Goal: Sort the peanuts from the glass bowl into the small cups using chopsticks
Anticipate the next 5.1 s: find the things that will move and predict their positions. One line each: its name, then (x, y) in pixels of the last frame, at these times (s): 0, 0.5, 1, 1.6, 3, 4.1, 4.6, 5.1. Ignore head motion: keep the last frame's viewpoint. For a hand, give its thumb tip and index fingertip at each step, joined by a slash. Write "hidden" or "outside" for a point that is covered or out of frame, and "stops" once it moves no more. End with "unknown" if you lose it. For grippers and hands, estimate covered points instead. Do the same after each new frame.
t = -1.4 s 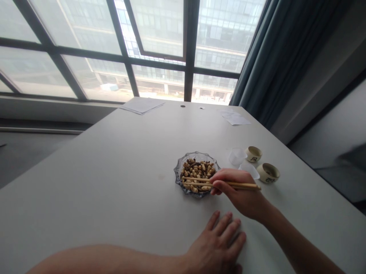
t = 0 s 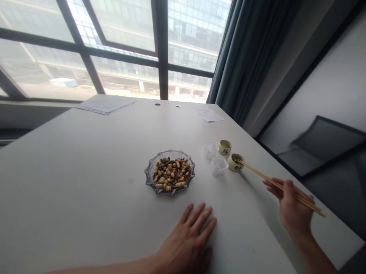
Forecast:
pair of wooden chopsticks: (277, 186) (288, 190) (203, 185) (192, 179) (276, 178) (202, 178) (186, 175) (219, 178)
left hand: (208, 249)/(217, 223) (207, 249)/(217, 223) (215, 254)/(216, 224) unknown
right hand: (285, 179)/(274, 180) (296, 185)/(285, 186) (204, 179)/(197, 184) (189, 169)/(187, 176) (283, 169)/(274, 174) (201, 174)/(198, 178) (178, 169)/(180, 176) unknown

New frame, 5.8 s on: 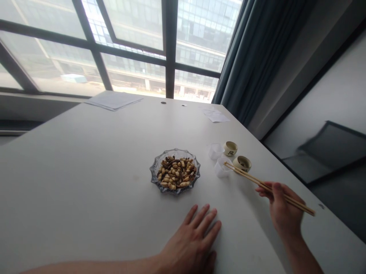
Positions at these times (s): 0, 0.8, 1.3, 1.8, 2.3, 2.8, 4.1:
pair of wooden chopsticks: (265, 187) (204, 176) (196, 157) (191, 160) (191, 159) (269, 138) (208, 151)
left hand: (218, 255)/(222, 226) (220, 253)/(220, 225) (216, 235)/(220, 225) (216, 233)/(220, 223) (215, 236)/(219, 225) stops
right hand: (274, 182)/(266, 184) (202, 168)/(197, 177) (182, 151)/(189, 167) (179, 154)/(186, 169) (180, 152)/(184, 168) (253, 130)/(257, 137) (191, 146)/(197, 158)

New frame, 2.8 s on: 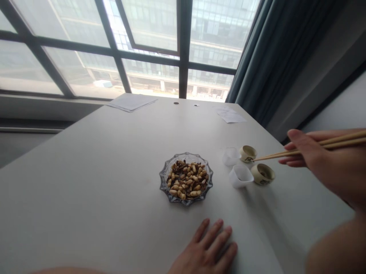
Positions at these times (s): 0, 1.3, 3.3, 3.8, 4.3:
pair of wooden chopsticks: (309, 148) (224, 163) (301, 153) (295, 149) (288, 146)
right hand: (285, 136)/(290, 146) (204, 156)/(210, 169) (289, 142)/(289, 144) (276, 136)/(281, 145) (260, 134)/(259, 145)

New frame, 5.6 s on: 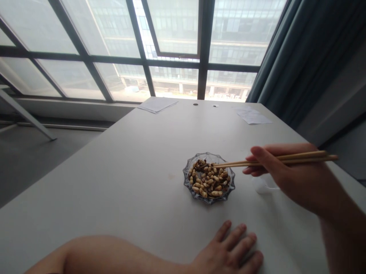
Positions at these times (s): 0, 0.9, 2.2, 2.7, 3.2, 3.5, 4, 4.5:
pair of wooden chopsticks: (271, 161) (349, 156) (226, 179) (227, 177) (231, 174) (229, 176) (228, 175) outside
right hand: (247, 150)/(247, 160) (322, 140)/(327, 151) (210, 180)/(217, 188) (212, 178)/(218, 187) (217, 171)/(221, 181) (214, 174)/(218, 183) (214, 172)/(217, 183) (336, 149)/(351, 161)

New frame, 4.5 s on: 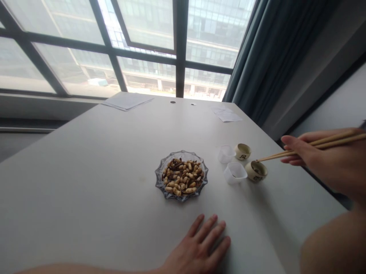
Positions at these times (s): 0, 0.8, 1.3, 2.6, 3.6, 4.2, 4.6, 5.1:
pair of wooden chopsticks: (310, 148) (279, 146) (205, 171) (200, 176) (293, 153) (284, 142) (196, 179) (194, 174)
left hand: (220, 259)/(227, 241) (223, 267)/(228, 241) (221, 256)/(228, 242) (222, 251)/(228, 241) (222, 254)/(228, 241) (222, 258)/(227, 241) (222, 253)/(228, 241) (221, 252)/(228, 241)
right hand: (280, 142)/(288, 151) (263, 140)/(267, 145) (189, 167)/(195, 181) (186, 173)/(188, 183) (274, 143)/(282, 150) (259, 134)/(262, 143) (180, 178)/(185, 191) (178, 169)/(184, 180)

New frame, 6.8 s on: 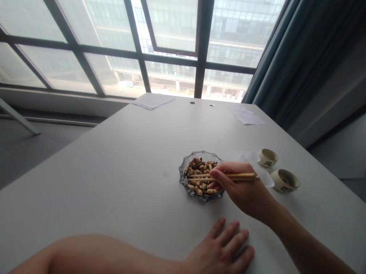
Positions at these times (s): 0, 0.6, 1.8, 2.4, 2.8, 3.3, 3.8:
pair of wooden chopsticks: (223, 178) (223, 177) (222, 171) (224, 168) (240, 162) (360, 160) (339, 147)
left hand: (244, 260)/(251, 249) (244, 259)/(250, 250) (244, 259)/(251, 248) (244, 259)/(251, 250) (244, 260)/(251, 249) (243, 270)/(250, 249) outside/(251, 250)
right hand: (209, 170)/(210, 184) (211, 168)/(215, 187) (210, 163)/(211, 174) (219, 154)/(216, 168) (236, 144)/(231, 160) (335, 138)/(335, 155) (310, 132)/(307, 143)

